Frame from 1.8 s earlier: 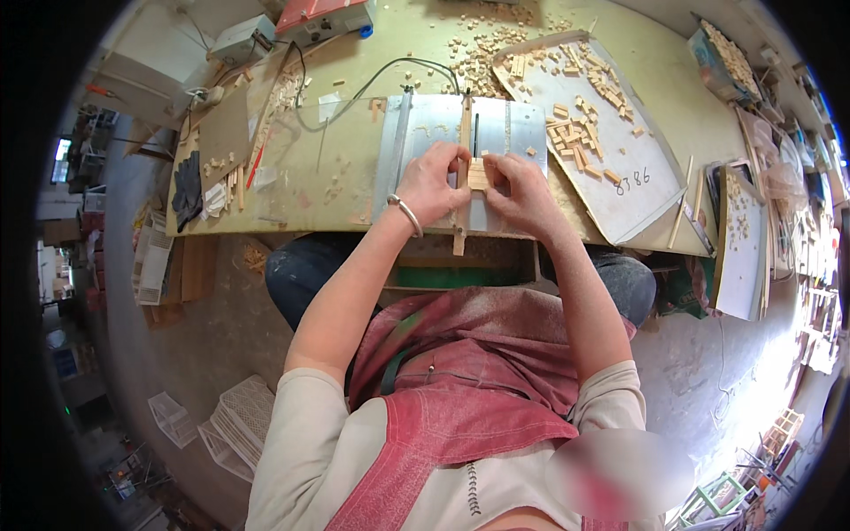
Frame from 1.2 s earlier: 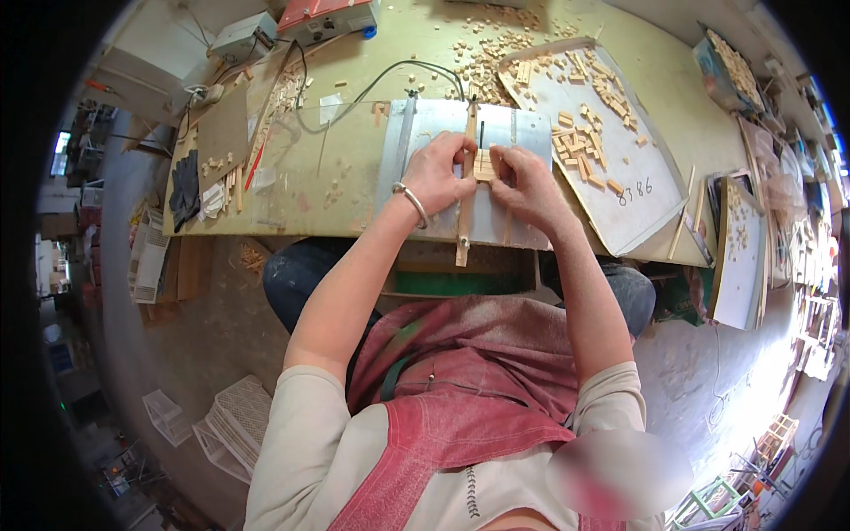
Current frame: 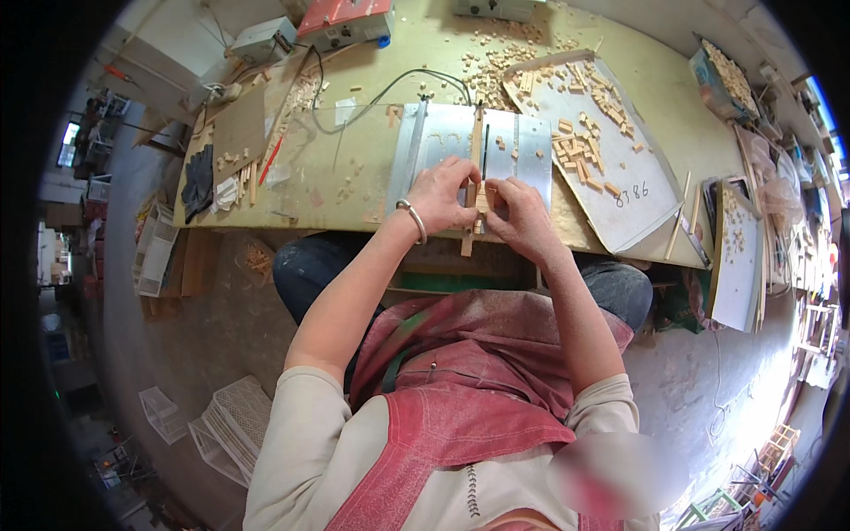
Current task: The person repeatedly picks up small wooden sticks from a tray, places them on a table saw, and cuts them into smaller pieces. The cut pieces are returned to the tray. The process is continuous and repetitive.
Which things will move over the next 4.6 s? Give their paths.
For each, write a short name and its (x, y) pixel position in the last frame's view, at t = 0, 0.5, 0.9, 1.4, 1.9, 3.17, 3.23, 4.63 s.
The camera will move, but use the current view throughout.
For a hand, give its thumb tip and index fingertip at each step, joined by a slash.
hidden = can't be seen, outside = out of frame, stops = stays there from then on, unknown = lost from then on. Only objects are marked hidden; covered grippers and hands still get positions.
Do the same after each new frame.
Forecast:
bunch of short wooden sticks: (482, 199) (484, 191) (485, 178) (488, 161) (494, 190) (481, 199) (482, 198) (485, 158)
left hand: (475, 211)/(472, 181) (475, 204)/(473, 174) (476, 189)/(475, 160) (481, 174)/(476, 144) (464, 220)/(468, 196) (474, 211)/(471, 184) (473, 210)/(471, 184) (479, 171)/(476, 142)
right hand: (490, 212)/(490, 185) (495, 205)/(491, 180) (498, 190)/(493, 165) (499, 172)/(495, 149) (500, 200)/(501, 178) (494, 215)/(491, 193) (494, 213)/(490, 193) (496, 171)/(495, 152)

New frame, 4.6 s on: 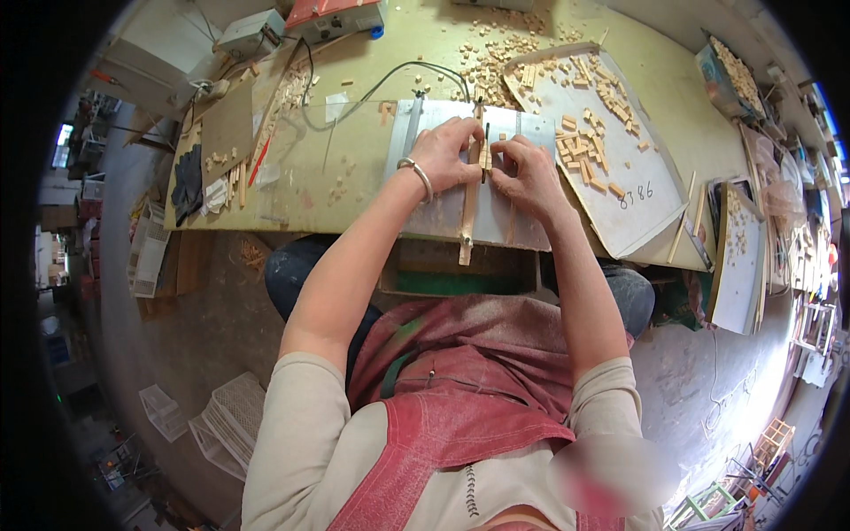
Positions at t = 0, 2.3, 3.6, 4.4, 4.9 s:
left hand: (478, 170)/(475, 140) (475, 183)/(472, 161) (469, 199)/(466, 176) (462, 232)/(463, 204) (470, 265)/(466, 259)
right hand: (496, 171)/(495, 151) (617, 247)/(618, 238) (609, 240)/(610, 233) (625, 186)/(624, 184) (606, 175)/(605, 174)

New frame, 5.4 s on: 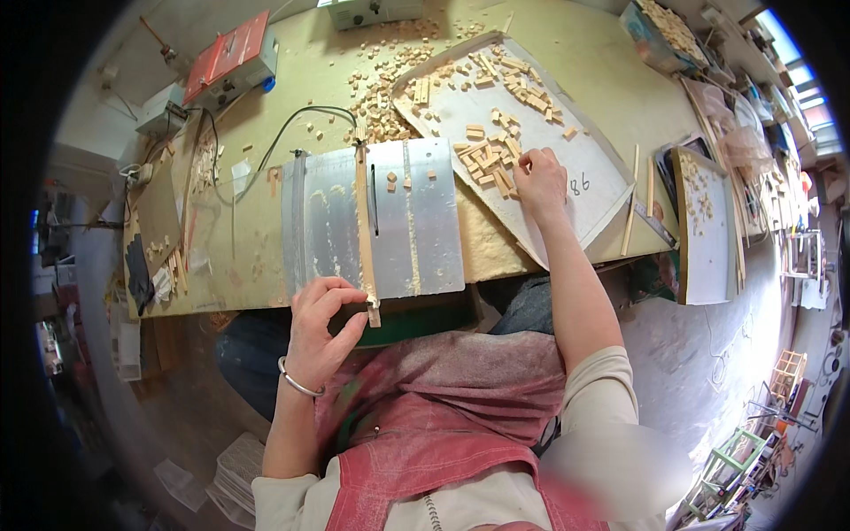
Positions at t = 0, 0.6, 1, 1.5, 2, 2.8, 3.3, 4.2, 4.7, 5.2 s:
small wooden stick: (517, 165) (523, 170) (436, 242) (389, 247) (388, 238) (387, 227) (387, 225) (387, 228) hidden hidden
left hand: (360, 319)/(360, 300) (364, 321)/(364, 302) (358, 298)/(354, 283) (379, 252)/(375, 246) (378, 242)/(376, 236) (377, 232)/(375, 225) (377, 230)/(376, 224) (380, 233)/(376, 226) (343, 316)/(339, 299) (241, 344)/(223, 331)
right hand: (518, 167)/(522, 165) (519, 171)/(521, 166) (440, 244)/(440, 240) (398, 253)/(398, 249) (397, 245)/(399, 245) (398, 233)/(400, 233) (395, 232)/(397, 230) (395, 230)/(399, 227) (505, 227)/(508, 225) (545, 191)/(548, 186)

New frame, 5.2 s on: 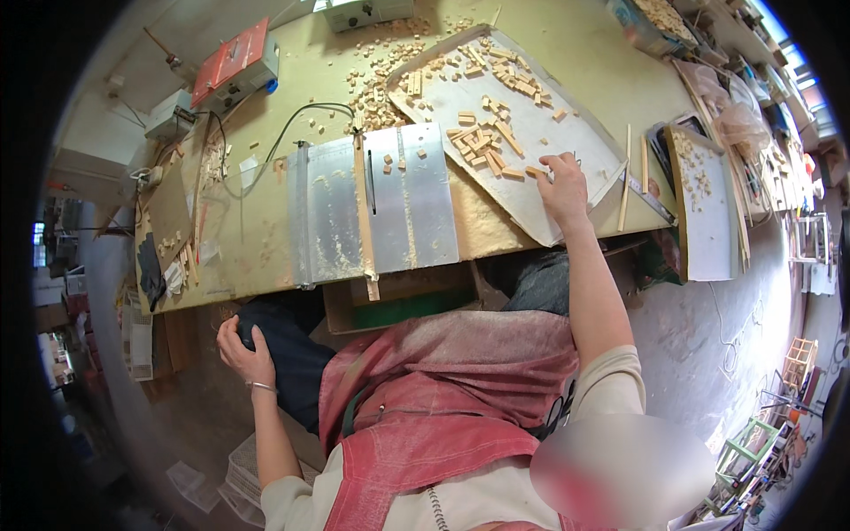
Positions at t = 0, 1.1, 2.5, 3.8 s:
short wooden block: (535, 173) (521, 161) stops
right hand: (541, 172)/(544, 168) (512, 168)/(526, 159) (529, 153)/(535, 157) (528, 162)/(540, 157)

